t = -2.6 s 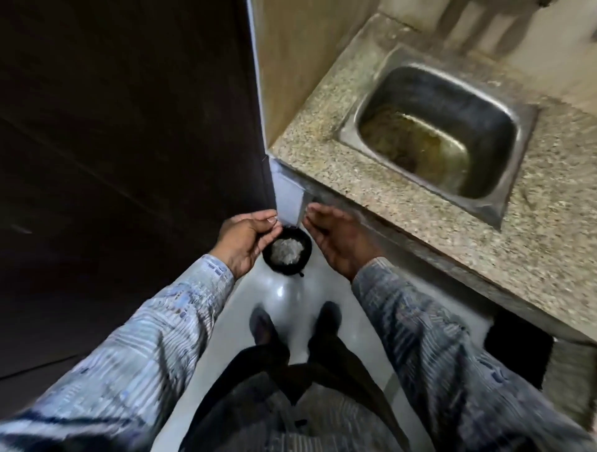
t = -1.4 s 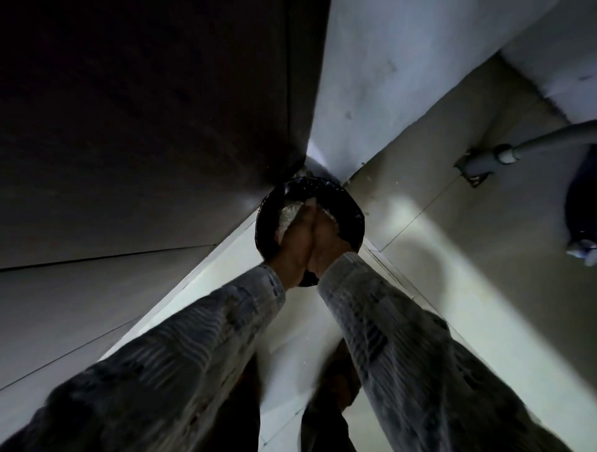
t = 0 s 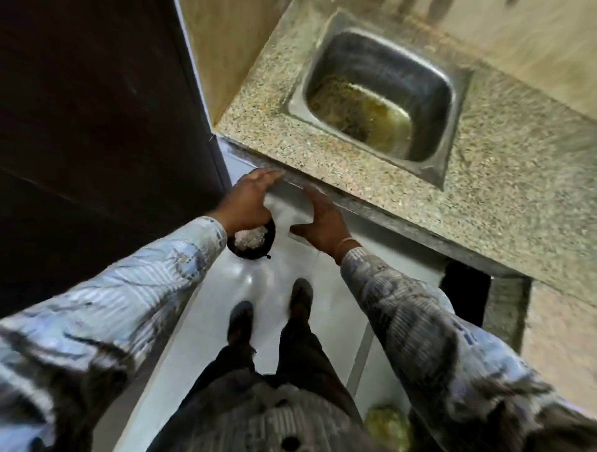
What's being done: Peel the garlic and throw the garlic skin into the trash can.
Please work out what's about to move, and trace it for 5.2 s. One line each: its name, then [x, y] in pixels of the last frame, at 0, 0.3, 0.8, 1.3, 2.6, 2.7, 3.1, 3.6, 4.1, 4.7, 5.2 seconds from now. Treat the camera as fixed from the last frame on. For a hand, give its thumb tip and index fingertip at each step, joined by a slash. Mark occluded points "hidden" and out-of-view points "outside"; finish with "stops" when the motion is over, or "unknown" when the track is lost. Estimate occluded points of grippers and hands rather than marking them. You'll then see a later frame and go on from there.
left hand: [268, 218]/[283, 175] [325, 220]/[368, 179] [531, 320]/outside outside outside outside outside outside outside [595, 408]/[590, 411] [595, 412]/[590, 414]
right hand: [294, 228]/[310, 188] [360, 261]/[399, 210] [553, 370]/outside outside outside outside outside outside outside [596, 418]/[582, 417] [585, 419]/[586, 420]

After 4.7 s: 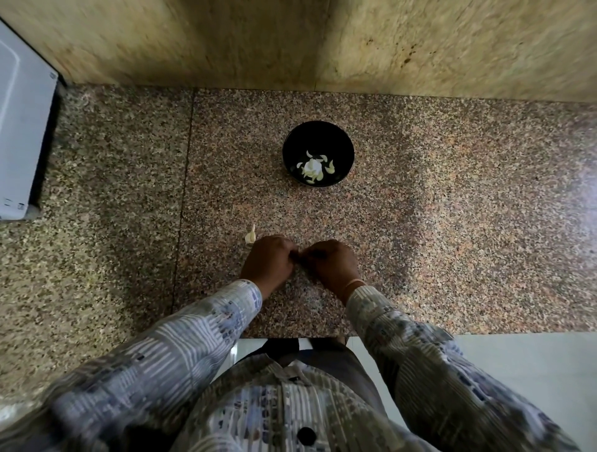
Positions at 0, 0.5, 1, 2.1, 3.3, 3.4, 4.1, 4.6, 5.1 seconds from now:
small garlic clove: hidden hidden hidden [303, 254] [331, 225] [339, 221] [392, 203] [379, 205] [347, 234]
left hand: [291, 256]/[295, 257] [295, 251]/[298, 252] [293, 256]/[294, 256] [292, 259]/[297, 257] [324, 233]/[330, 232] [326, 226]/[332, 226] [341, 208]/[347, 206] [315, 238]/[320, 229] [305, 253]/[303, 255]
right hand: [299, 254]/[304, 261] [304, 251]/[305, 256] [301, 250]/[310, 254] [305, 255]/[315, 256] [339, 230]/[339, 227] [348, 224]/[348, 224] [406, 213]/[398, 205] [398, 214]/[387, 208] [356, 239]/[352, 234]

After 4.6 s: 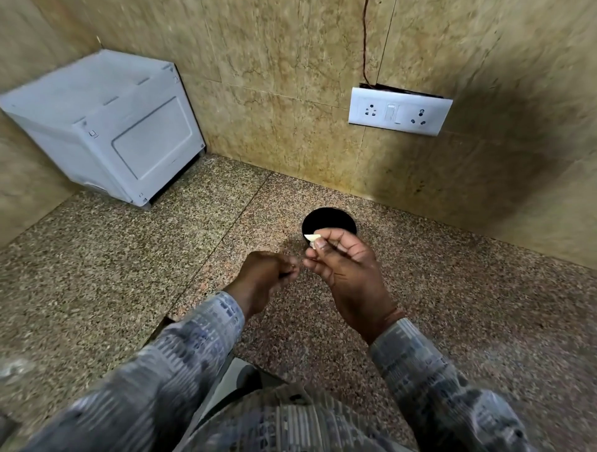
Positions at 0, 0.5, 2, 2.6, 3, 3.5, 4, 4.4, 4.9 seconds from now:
small garlic clove: [312, 238] [315, 280] [294, 281] [302, 278] [302, 278] [302, 278] [302, 278] [302, 278] hidden
papery garlic skin: hidden hidden [284, 295] hidden hidden hidden [218, 308] outside outside
left hand: [287, 269]/[294, 265] [289, 295]/[287, 297] [272, 298]/[273, 302] [258, 303]/[269, 298] [255, 302]/[262, 297] [246, 289]/[258, 289] [158, 350]/[171, 337] outside outside
right hand: [320, 244]/[314, 238] [319, 285]/[317, 279] [297, 281]/[296, 281] [288, 299]/[279, 283] [285, 317]/[285, 316] [302, 309]/[300, 302] [225, 315]/[223, 303] outside outside

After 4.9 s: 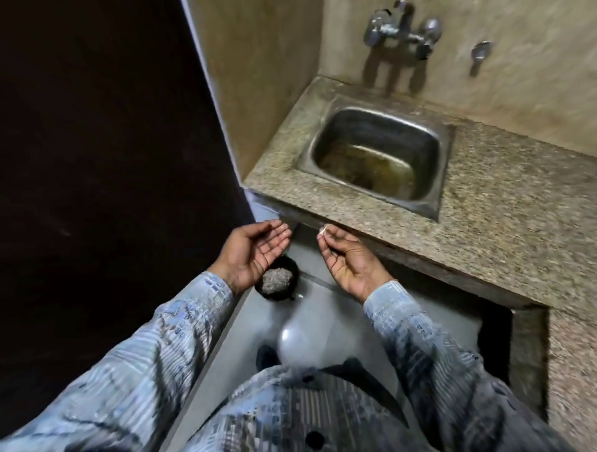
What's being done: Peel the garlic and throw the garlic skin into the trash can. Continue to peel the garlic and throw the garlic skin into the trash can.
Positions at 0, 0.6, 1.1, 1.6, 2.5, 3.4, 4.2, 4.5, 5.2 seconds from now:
papery garlic skin: [323, 230] [271, 253] hidden hidden hidden hidden hidden hidden hidden
left hand: [269, 228]/[280, 226] [243, 254]/[253, 254] [254, 272]/[264, 273] [249, 277]/[264, 276] [247, 276]/[264, 277] unknown
right hand: [320, 240]/[322, 228] [273, 257]/[271, 252] [275, 279]/[272, 277] [269, 276]/[266, 276] [271, 275]/[273, 274] [264, 264]/[259, 265] [267, 259]/[260, 263] [266, 269]/[262, 262] [277, 265]/[273, 248]

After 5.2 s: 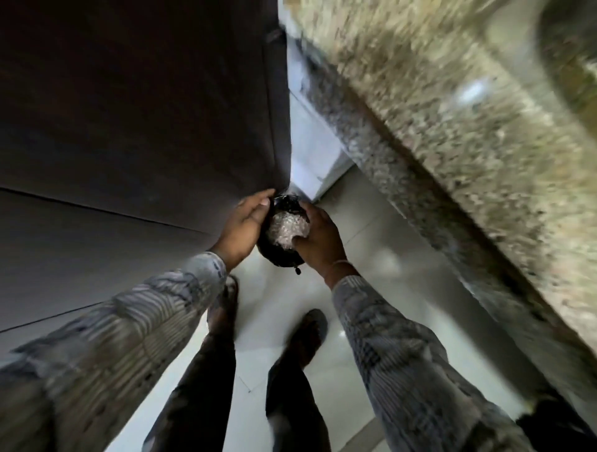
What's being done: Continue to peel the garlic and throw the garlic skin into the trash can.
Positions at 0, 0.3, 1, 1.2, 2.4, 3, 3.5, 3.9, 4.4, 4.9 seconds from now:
left hand: [269, 200]/[278, 193] [258, 170]/[278, 158] unknown
right hand: [296, 242]/[301, 206] [304, 263]/[330, 195] unknown

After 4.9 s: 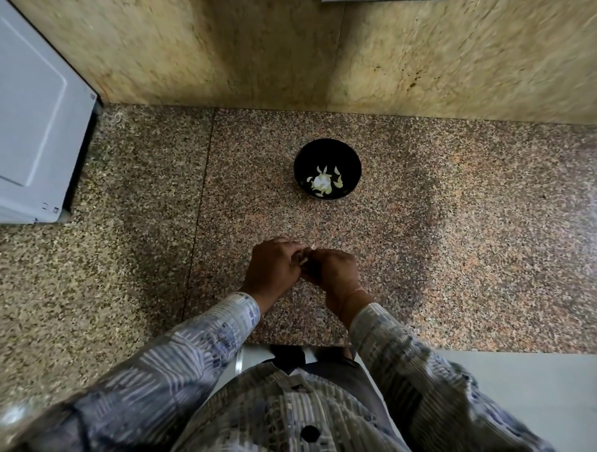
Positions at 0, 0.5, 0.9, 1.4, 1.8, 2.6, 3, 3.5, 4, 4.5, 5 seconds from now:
garlic clove with long tip: [305, 257] [298, 249] [298, 246] [272, 262] [298, 275] [320, 267] [321, 266] [323, 265] [371, 259] [527, 273] outside
left hand: [299, 254]/[302, 248] [294, 254]/[299, 253] [287, 248]/[289, 242] [261, 255]/[261, 252] [297, 278]/[300, 274] [312, 272]/[315, 268] [308, 272]/[313, 268] [310, 267]/[317, 263] [324, 250]/[335, 247] [366, 230]/[380, 218] [415, 225]/[428, 213]
right hand: [310, 256]/[305, 256] [302, 254]/[302, 258] [303, 248]/[304, 247] [286, 257]/[283, 263] [309, 278]/[305, 276] [325, 265]/[329, 264] [322, 267]/[324, 267] [323, 265]/[325, 265] [343, 242]/[342, 238] [406, 221]/[402, 216] [452, 219]/[434, 198]

